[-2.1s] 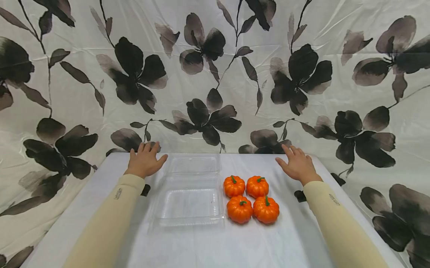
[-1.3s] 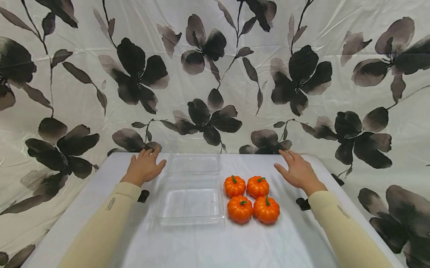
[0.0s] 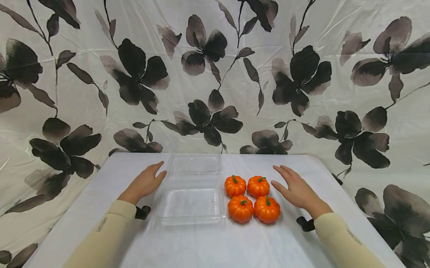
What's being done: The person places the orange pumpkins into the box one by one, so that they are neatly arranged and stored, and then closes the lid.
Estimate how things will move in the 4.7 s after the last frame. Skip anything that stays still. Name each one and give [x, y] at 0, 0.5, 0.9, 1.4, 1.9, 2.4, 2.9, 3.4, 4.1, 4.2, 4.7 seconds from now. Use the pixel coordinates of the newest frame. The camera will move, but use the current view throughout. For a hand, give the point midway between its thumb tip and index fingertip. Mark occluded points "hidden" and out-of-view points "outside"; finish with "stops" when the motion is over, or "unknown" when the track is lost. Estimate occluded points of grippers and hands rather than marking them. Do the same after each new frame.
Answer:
small orange pumpkin: [267, 210] [267, 210] [267, 210] [267, 210] [267, 210] [267, 210] [268, 210] [268, 209] [268, 199] [267, 198] [262, 192]
left hand: [159, 166] [159, 168] [160, 172] [160, 175] [160, 181] [160, 185] stops
right hand: [265, 174] [263, 180] [261, 185] [258, 190] [257, 199] [255, 204] [256, 205] [257, 204] [256, 195] [255, 193] [251, 188]

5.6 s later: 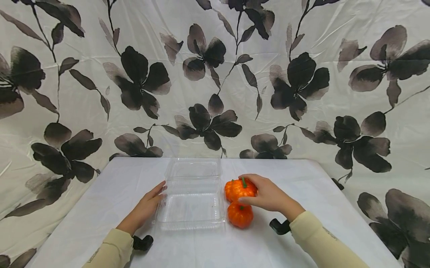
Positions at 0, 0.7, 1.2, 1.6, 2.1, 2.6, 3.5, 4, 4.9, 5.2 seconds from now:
small orange pumpkin: [244, 192] [230, 192] [221, 193] [215, 193] [206, 196] [197, 200] [183, 205] [179, 207] [175, 209] [175, 209]
right hand: [232, 187] [219, 188] [210, 188] [204, 189] [195, 192] [187, 195] [173, 201] [169, 203] [165, 206] [165, 206]

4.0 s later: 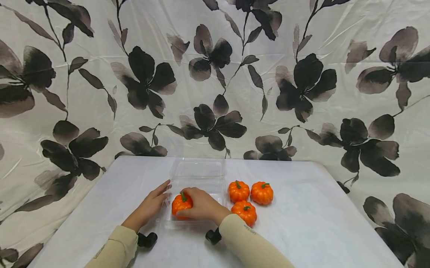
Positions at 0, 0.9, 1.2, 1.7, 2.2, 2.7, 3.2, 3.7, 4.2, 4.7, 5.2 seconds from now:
right hand: [173, 202] [169, 205] [169, 205] [173, 203] [186, 199] [195, 198] [206, 196] [218, 196] [226, 200] [230, 205] [231, 209]

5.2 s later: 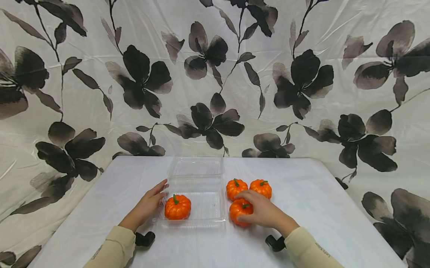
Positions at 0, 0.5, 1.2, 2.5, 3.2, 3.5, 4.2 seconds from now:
small orange pumpkin: [242, 212] [242, 213] [242, 212] [244, 203] [238, 199] [234, 199] [224, 199]
right hand: [230, 208] [230, 211] [231, 211] [234, 200] [228, 196] [224, 195] [213, 194]

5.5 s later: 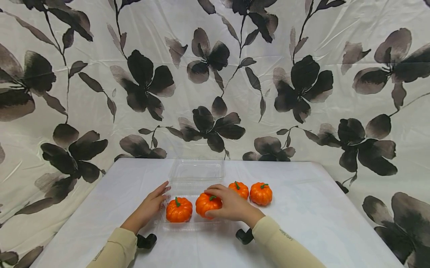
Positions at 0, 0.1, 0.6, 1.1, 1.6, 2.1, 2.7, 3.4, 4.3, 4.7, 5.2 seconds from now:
right hand: [199, 202] [198, 202] [194, 206] [194, 208] [194, 208] [194, 210] [196, 209] [204, 201] [222, 189] [231, 185] [238, 185]

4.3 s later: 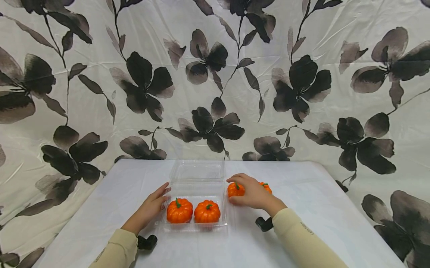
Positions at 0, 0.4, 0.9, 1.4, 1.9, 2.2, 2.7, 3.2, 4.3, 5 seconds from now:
small orange pumpkin: [263, 191] [263, 191] [263, 191] [263, 191] [263, 191] [263, 191] [263, 191] [261, 194] [261, 192] [254, 185]
right hand: [222, 189] [230, 185] [238, 184] [244, 184] [248, 184] [250, 184] [252, 185] [252, 187] [252, 185] [244, 181]

